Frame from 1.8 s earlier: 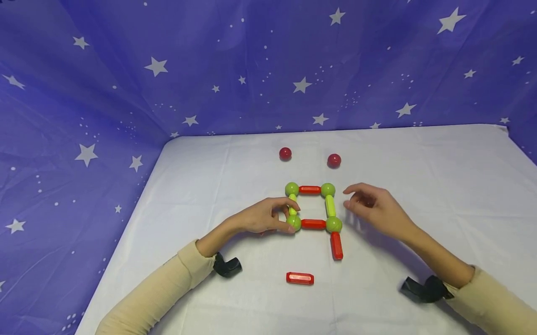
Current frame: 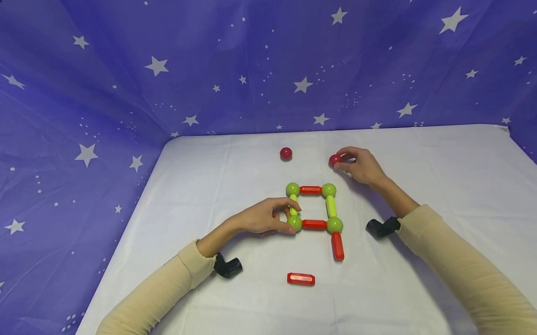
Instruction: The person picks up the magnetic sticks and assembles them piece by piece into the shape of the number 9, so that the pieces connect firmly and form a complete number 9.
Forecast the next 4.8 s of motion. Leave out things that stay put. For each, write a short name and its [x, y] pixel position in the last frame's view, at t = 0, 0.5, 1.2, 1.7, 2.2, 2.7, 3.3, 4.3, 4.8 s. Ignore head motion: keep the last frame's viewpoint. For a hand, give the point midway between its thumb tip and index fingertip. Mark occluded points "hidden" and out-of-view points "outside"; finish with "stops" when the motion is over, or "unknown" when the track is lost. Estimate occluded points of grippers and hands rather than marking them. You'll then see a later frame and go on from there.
red magnetic ball: [335, 161] [335, 161] [340, 165] [344, 177] [345, 194] [344, 213] [346, 240] [343, 270] [343, 271]
right hand: [337, 161] [336, 161] [341, 164] [345, 179] [346, 197] [344, 216] [345, 244] [342, 276] [341, 276]

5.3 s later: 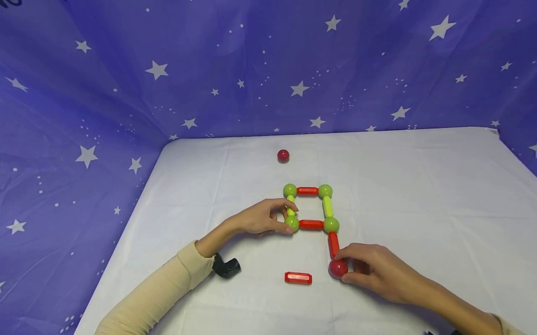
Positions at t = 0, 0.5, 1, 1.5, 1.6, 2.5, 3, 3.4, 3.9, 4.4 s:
red magnetic stick: [298, 278] [298, 278] [298, 278] [298, 278] [298, 278] [299, 277] [303, 272] [310, 270] [315, 268] [315, 267]
left hand: [293, 223] [294, 223] [292, 218] [292, 253] [294, 264] [295, 277] [297, 271] [305, 269] stops

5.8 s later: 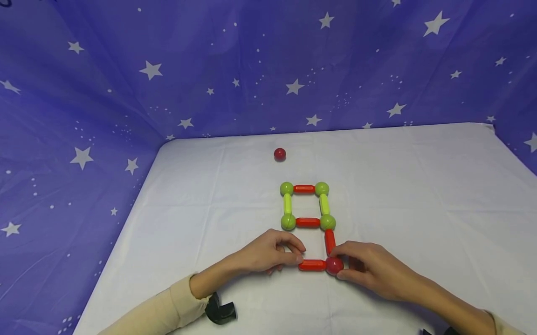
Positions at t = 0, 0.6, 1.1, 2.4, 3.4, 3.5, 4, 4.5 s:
left hand: [302, 259] [274, 191] [271, 165] [280, 152] [279, 153] [279, 153] [276, 153] [278, 159]

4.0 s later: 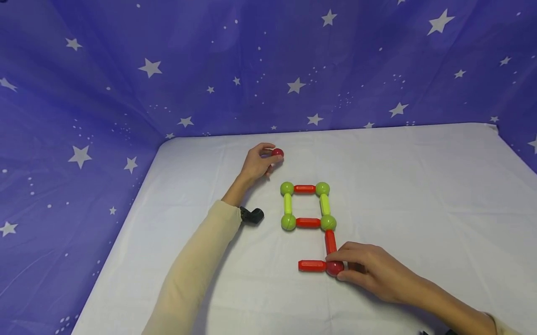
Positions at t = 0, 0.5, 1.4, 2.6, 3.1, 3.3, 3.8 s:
red magnetic ball: [278, 154] [276, 161] [275, 189] [287, 258] [288, 261] [289, 261] hidden
left hand: [277, 152] [278, 159] [278, 188] [289, 264] stops

